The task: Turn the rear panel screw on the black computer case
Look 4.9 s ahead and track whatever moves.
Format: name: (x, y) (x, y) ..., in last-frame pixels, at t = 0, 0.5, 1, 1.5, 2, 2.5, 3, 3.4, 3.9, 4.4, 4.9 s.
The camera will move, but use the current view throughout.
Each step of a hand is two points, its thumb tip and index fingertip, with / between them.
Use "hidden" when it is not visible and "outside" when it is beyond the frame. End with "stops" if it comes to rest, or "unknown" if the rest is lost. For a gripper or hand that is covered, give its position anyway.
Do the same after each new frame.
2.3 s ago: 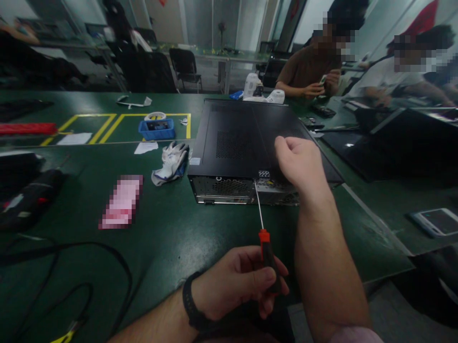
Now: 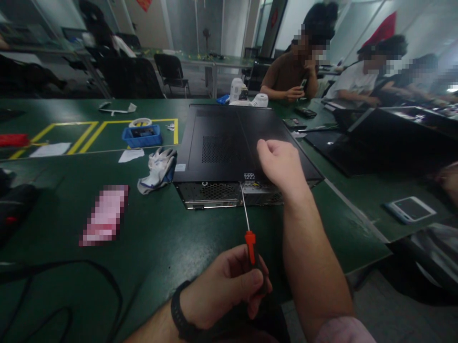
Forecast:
left hand: (264, 276)/(264, 272) (264, 273)/(268, 272) (260, 273)/(271, 272) (255, 268)/(271, 271) (256, 269)/(271, 272) (257, 276)/(265, 269) (256, 279)/(256, 261) (256, 269)/(247, 248) (122, 204)/(117, 188) (113, 210)/(108, 191) (118, 201)/(106, 177)
right hand: (259, 141)/(269, 160) (259, 142)/(269, 161) (259, 141)/(269, 160) (259, 141)/(269, 160) (259, 141)/(269, 160) (255, 143)/(265, 162) (258, 235)/(265, 213) (229, 278)/(235, 236) (239, 265)/(236, 235) (242, 265)/(237, 236) (248, 263)/(257, 231)

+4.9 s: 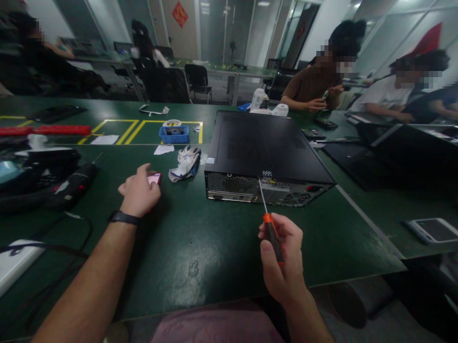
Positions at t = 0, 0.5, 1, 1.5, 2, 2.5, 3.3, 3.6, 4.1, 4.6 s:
orange and black screwdriver: (269, 224) (274, 223) (274, 224) (276, 224) stops
left hand: (157, 183)/(150, 164) (197, 169)/(190, 153) (251, 183)/(258, 172) (256, 183)/(257, 173) stops
right hand: (262, 241)/(272, 215) (274, 237)/(272, 225) (277, 238)/(280, 231) (279, 242)/(287, 232) (280, 244)/(283, 233) (285, 240)/(287, 229) (283, 242)/(291, 230) (286, 242)/(289, 233) stops

